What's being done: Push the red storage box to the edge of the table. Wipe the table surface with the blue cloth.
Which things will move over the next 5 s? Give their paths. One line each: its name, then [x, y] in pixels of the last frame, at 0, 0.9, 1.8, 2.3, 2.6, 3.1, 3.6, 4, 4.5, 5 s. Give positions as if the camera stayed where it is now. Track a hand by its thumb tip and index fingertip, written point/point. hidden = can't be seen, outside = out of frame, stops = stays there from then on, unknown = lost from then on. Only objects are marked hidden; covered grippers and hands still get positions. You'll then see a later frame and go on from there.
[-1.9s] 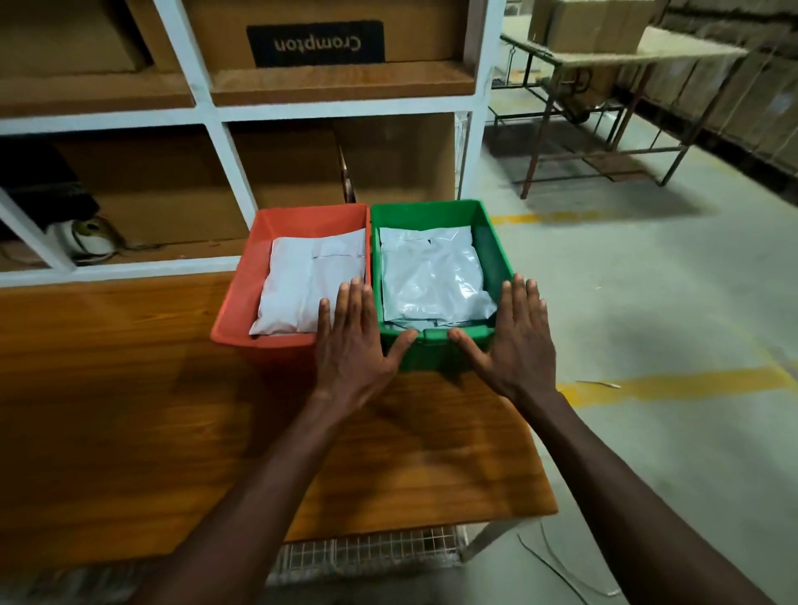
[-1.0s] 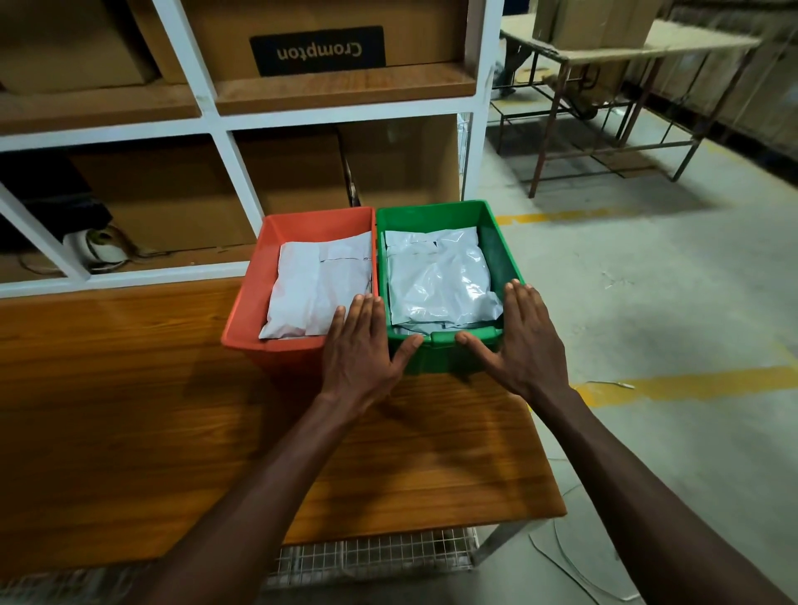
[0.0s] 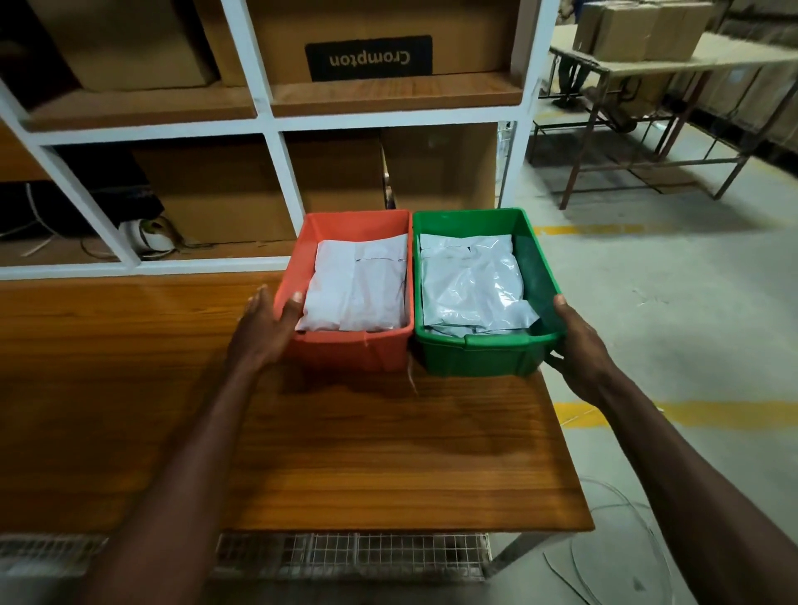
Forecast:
left hand: [302, 293]/[266, 286] [307, 299]/[272, 285] [265, 414]/[225, 372] [66, 530]/[32, 498] outside outside outside outside outside outside
right hand: [554, 300]/[535, 301] [535, 299]/[541, 293] [334, 415]/[356, 352] [110, 517]/[134, 447] outside outside outside outside outside outside

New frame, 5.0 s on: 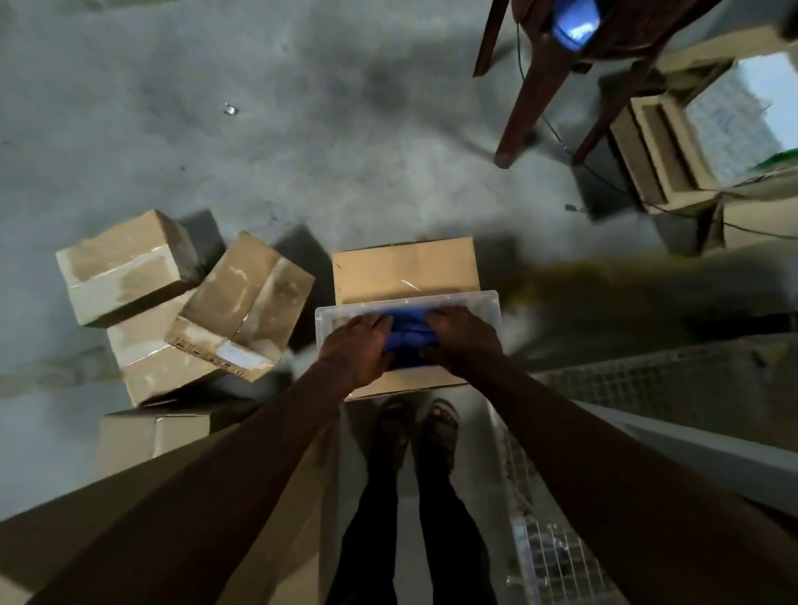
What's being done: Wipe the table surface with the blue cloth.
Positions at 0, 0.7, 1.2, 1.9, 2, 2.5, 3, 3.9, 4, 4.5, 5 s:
blue cloth: [409, 333] [506, 316] hidden outside outside outside outside outside outside outside outside
left hand: [394, 353]/[387, 315] [435, 336]/[457, 289] unknown
right hand: [417, 346]/[423, 315] [513, 396]/[534, 343] unknown

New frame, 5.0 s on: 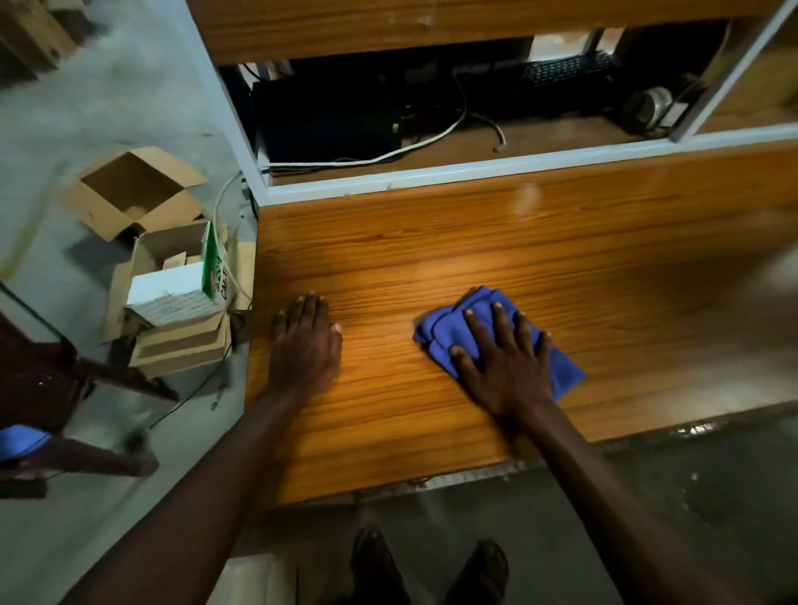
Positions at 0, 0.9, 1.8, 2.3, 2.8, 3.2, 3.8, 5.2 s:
blue cloth: [494, 344] [550, 291] [500, 222] [537, 288] [638, 330] [685, 334] [664, 310] [612, 206]
left hand: [336, 326]/[321, 299] [461, 318]/[442, 292] [458, 320]/[441, 297] [460, 322]/[442, 294] [463, 324]/[441, 302] [567, 314]/[543, 292] [570, 312]/[544, 284] [572, 315]/[552, 286]
right hand: [457, 350]/[474, 313] [517, 287]/[534, 261] [468, 215]/[491, 200] [507, 294]/[518, 264] [609, 338]/[613, 302] [651, 334]/[657, 300] [629, 306]/[641, 277] [586, 198]/[602, 186]

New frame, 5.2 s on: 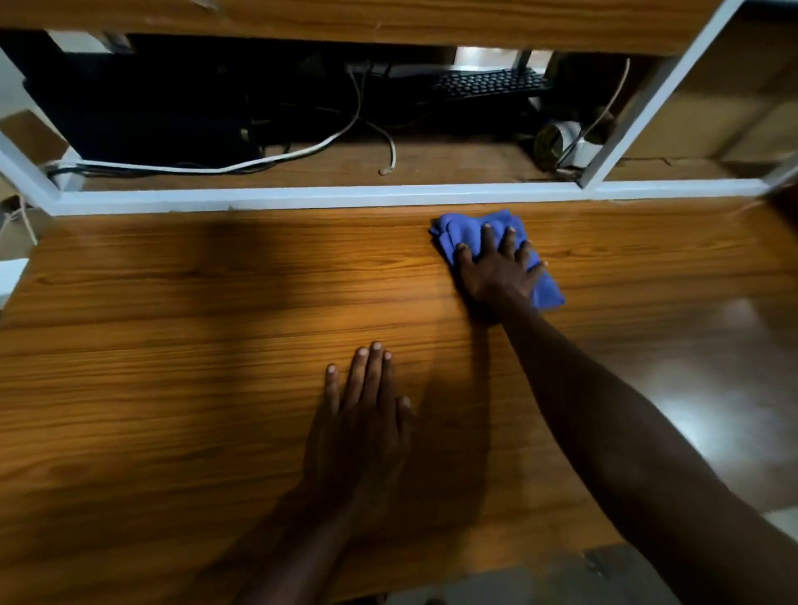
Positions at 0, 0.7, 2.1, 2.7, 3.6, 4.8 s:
blue cloth: [494, 258] [563, 401] [620, 356] [579, 247] [621, 342] [741, 411]
left hand: [402, 403]/[388, 360] [403, 398]/[385, 355] [526, 409]/[496, 368] [522, 410]/[500, 366] [531, 407]/[501, 365] [634, 369]/[606, 330]
right hand: [461, 247]/[488, 232] [527, 403]/[544, 358] [583, 346]/[607, 320] [549, 237]/[569, 224] [586, 344]/[606, 313] [712, 403]/[727, 370]

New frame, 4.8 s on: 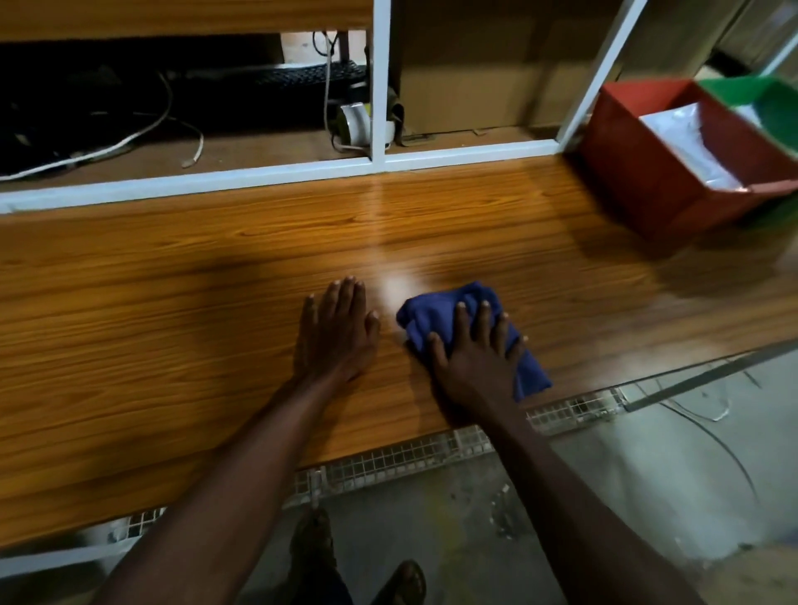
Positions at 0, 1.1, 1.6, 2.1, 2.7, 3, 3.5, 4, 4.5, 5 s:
blue cloth: [470, 339] [426, 208] [466, 193] [571, 298] [608, 295] [602, 282] [556, 205] [559, 204] [680, 293] [785, 284]
left hand: [374, 313]/[358, 281] [378, 291]/[362, 264] [379, 290]/[362, 264] [381, 292]/[365, 268] [509, 285]/[485, 261] [544, 285]/[509, 263] [536, 289]/[510, 265] [536, 288]/[510, 263] [552, 281]/[508, 273] [634, 285]/[591, 265]
right hand: [437, 334]/[467, 305] [401, 214]/[415, 192] [440, 189]/[459, 177] [542, 283]/[572, 271] [590, 297]/[591, 272] [576, 285]/[584, 257] [538, 202]/[549, 189] [540, 198]/[556, 187] [649, 285]/[667, 268] [759, 273]/[765, 257]

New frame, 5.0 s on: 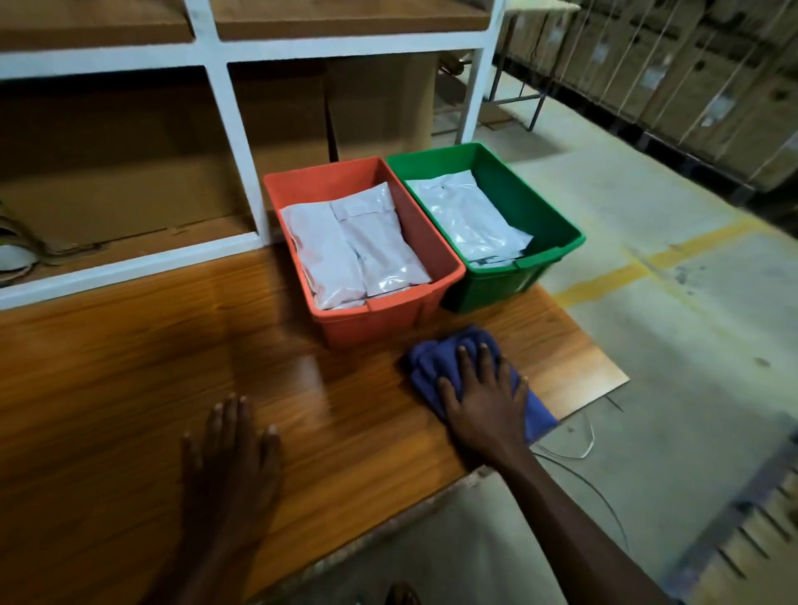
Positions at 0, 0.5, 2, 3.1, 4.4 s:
blue cloth: [478, 387] [556, 350] [297, 474] outside hidden
left hand: [273, 435]/[243, 406] [268, 431]/[239, 401] [295, 506]/[265, 440] outside unknown
right hand: [444, 380]/[464, 352] [532, 336]/[544, 322] [312, 485]/[316, 436] outside unknown

